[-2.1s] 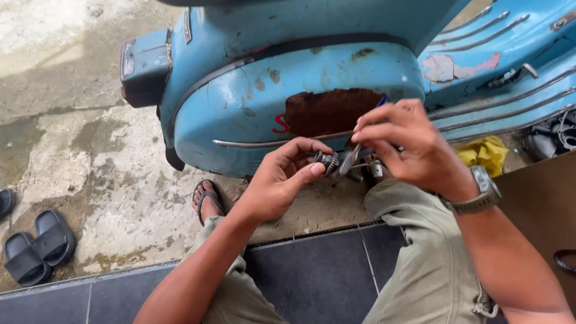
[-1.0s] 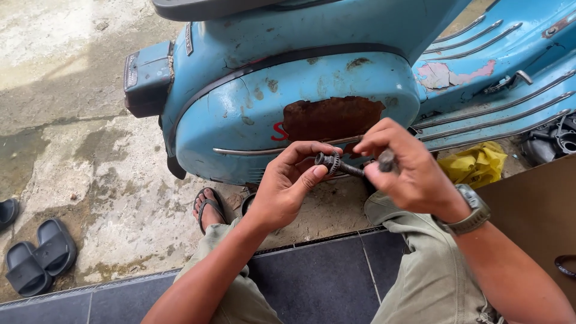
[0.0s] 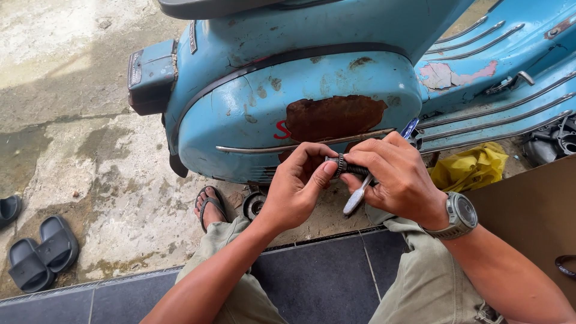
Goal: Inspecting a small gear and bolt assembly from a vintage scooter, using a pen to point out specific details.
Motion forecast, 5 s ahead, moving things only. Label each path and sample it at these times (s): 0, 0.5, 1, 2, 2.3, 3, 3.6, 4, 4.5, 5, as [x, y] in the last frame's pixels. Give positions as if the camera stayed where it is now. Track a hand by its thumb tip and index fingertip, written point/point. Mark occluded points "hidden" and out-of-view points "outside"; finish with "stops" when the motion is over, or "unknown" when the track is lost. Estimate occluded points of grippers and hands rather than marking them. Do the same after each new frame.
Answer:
blue and white toothbrush (pen-like tool): [381, 167] [379, 177] [381, 169] [388, 162] [392, 157] [389, 158] [385, 170] [384, 171] [386, 165] [385, 165]
right hand: [340, 174]/[345, 161] [341, 176]/[347, 165] [341, 169]/[348, 151] [349, 189]/[359, 150] [365, 175]/[368, 140] [384, 173]/[355, 144] [349, 170]/[353, 155] [348, 172]/[353, 158] [358, 161]/[354, 149] [361, 158]/[355, 152]

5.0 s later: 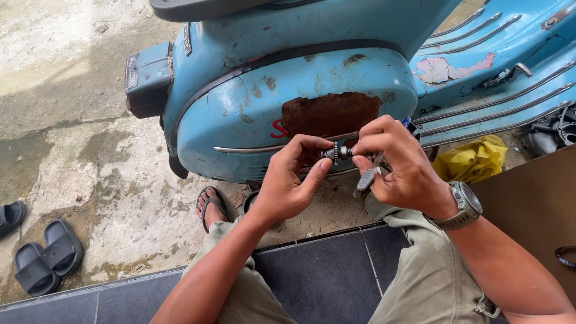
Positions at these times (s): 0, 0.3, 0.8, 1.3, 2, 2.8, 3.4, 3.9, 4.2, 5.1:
small metal gear with threaded shaft: [343, 153] [343, 155] [346, 164] [345, 167] [336, 165] [341, 167] [345, 157] [346, 160] [345, 154] [348, 149]
blue and white toothbrush (pen-like tool): [380, 161] [394, 148] [379, 128] [372, 140] [360, 145] [371, 133] [370, 136] [367, 139] [393, 128] [384, 141]
left hand: [328, 161]/[331, 144] [320, 157]/[327, 144] [323, 162]/[328, 148] [326, 164]/[332, 153] [315, 152]/[329, 151] [319, 153]/[333, 148] [322, 157]/[329, 143] [327, 162]/[333, 146] [322, 154]/[330, 141] [352, 178]/[342, 135]
right hand: [356, 155]/[349, 149] [370, 156]/[363, 132] [371, 131]/[361, 116] [370, 135]/[356, 132] [361, 146]/[347, 146] [368, 131]/[356, 125] [369, 132]/[355, 124] [366, 139]/[352, 134] [389, 129]/[369, 119] [348, 149]/[344, 143]

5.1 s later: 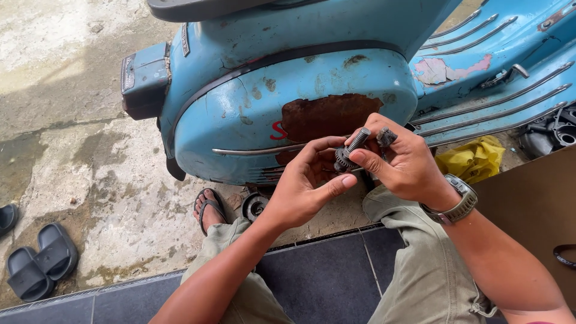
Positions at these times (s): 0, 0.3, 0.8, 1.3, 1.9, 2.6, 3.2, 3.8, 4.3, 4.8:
blue and white toothbrush (pen-like tool): [387, 144] [386, 142] [385, 152] [389, 148] [389, 148] [391, 143] [392, 143] [398, 143] [396, 146] [402, 146]
left hand: [354, 180]/[344, 137] [347, 169]/[341, 138] [331, 160]/[332, 148] [331, 159]/[344, 159] [324, 155]/[344, 164] [345, 174]/[341, 140] [338, 167]/[342, 152] [337, 167]/[341, 156] [342, 167]/[341, 140] [339, 164]/[335, 136]
right hand: [350, 152]/[347, 145] [349, 152]/[346, 141] [352, 149]/[343, 125] [356, 148]/[347, 120] [353, 145]/[345, 116] [358, 144]/[345, 126] [352, 144]/[342, 124] [356, 144]/[348, 120] stops

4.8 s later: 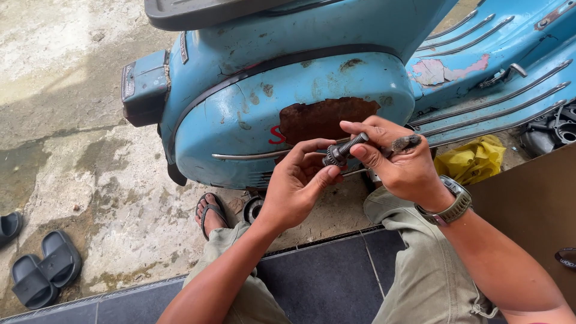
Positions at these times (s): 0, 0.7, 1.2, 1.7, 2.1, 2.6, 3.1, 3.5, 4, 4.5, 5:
small metal gear with threaded shaft: [344, 150] [345, 156] [337, 156] [332, 159] [330, 160] [329, 162] stops
blue and white toothbrush (pen-like tool): [398, 148] [387, 162] [392, 146] [376, 138] [361, 139] [363, 139] [364, 136] [362, 140] [374, 128] [376, 134] [376, 133]
left hand: [336, 167]/[332, 140] [332, 167]/[330, 145] [318, 158]/[324, 145] [311, 152]/[321, 138] [312, 151]/[322, 135] [316, 153]/[329, 137] [314, 154]/[328, 137] [315, 158]/[328, 137] [312, 156]/[324, 139] [313, 157]/[327, 141] [324, 170]/[334, 131]
right hand: [354, 147]/[346, 124] [343, 162]/[338, 148] [362, 159]/[349, 122] [368, 134]/[353, 121] [361, 139]/[345, 136] [366, 144]/[342, 138] [364, 144]/[340, 137] [361, 152]/[337, 144] [371, 139]/[348, 131] [377, 135]/[361, 118] [377, 135]/[359, 116]

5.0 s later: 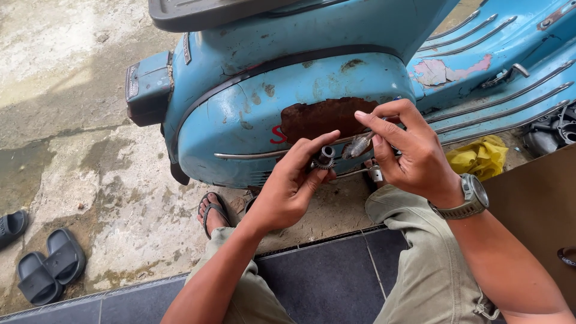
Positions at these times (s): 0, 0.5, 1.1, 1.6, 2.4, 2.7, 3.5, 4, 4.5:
blue and white toothbrush (pen-like tool): [375, 132] [369, 136] [374, 148] [366, 149] [361, 159] [374, 135] [364, 151] [369, 139] [363, 134]
left hand: [324, 168]/[334, 130] [325, 171]/[326, 149] [332, 168]/[335, 146] [333, 164]/[332, 146] [317, 157]/[327, 146] [313, 155]/[322, 130] [318, 158]/[321, 127] [318, 157]/[322, 134] [327, 167]/[326, 135]
right hand: [377, 134]/[359, 115] [370, 139]/[363, 132] [373, 143]/[359, 137] [349, 161]/[342, 153] [336, 161]/[340, 156] [374, 138]/[357, 137] [353, 150]/[350, 132] [367, 141]/[365, 135] [365, 137]/[357, 134]

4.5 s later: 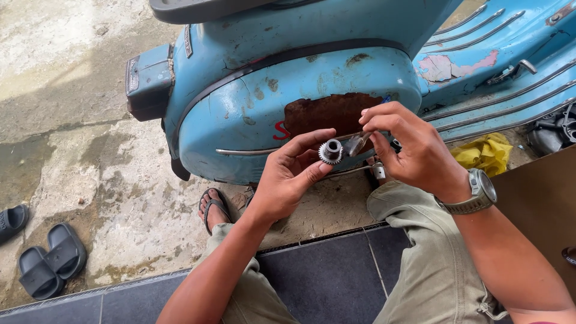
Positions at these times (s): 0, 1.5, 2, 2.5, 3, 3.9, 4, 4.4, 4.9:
small metal gear with threaded shaft: [331, 151] [331, 152] [332, 156] [328, 157] [324, 152] [345, 148] [347, 149] [347, 150] [347, 158]
blue and white toothbrush (pen-like tool): [368, 131] [366, 140] [379, 126] [367, 140] [378, 127] [382, 157] [386, 158] [383, 162] [376, 172]
left hand: [331, 164]/[331, 131] [331, 160]/[333, 125] [325, 156]/[328, 125] [316, 152]/[328, 132] [311, 145]/[330, 128] [329, 149]/[326, 133] [332, 151]/[332, 135] [334, 153]/[336, 136] [327, 151]/[332, 146]
right hand: [370, 134]/[362, 131] [366, 142]/[358, 138] [378, 122]/[370, 116] [362, 138]/[356, 134] [376, 122]/[370, 117] [342, 155]/[346, 139] [341, 156]/[348, 140] [340, 157]/[348, 144] [338, 162]/[344, 152]

